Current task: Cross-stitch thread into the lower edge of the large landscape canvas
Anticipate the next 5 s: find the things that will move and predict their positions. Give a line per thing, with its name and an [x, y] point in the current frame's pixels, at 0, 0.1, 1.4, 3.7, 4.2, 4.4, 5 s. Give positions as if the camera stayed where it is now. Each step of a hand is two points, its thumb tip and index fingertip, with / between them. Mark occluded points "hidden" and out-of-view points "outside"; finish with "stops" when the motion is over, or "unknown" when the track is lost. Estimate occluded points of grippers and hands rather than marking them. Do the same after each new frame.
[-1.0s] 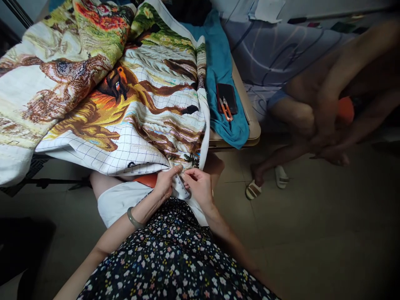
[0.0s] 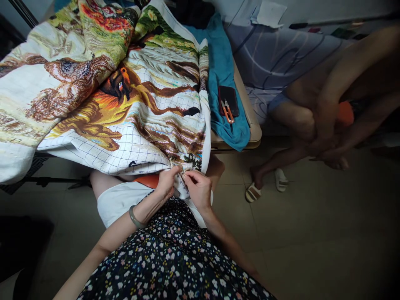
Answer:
sewing needle with thread: [182, 177] [182, 177] [187, 170] hidden hidden hidden [184, 169]

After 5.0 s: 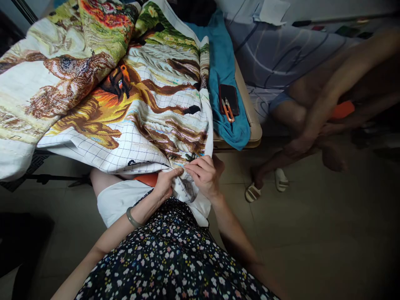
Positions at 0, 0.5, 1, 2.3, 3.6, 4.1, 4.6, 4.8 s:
sewing needle with thread: [184, 167] [196, 167] [186, 169] hidden hidden hidden [217, 153] [184, 165]
right hand: [190, 168]/[187, 169] [200, 165]/[199, 168] [191, 171]/[184, 170] unknown

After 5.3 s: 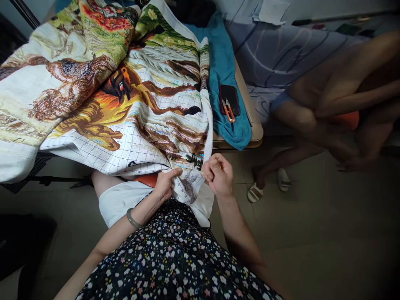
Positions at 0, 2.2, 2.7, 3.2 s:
sewing needle with thread: [204, 164] hidden hidden [217, 151]

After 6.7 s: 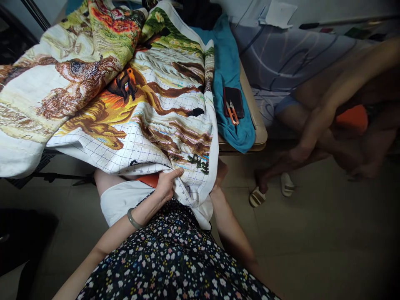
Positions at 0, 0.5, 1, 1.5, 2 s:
sewing needle with thread: hidden hidden [225, 158] [208, 161] [201, 168]

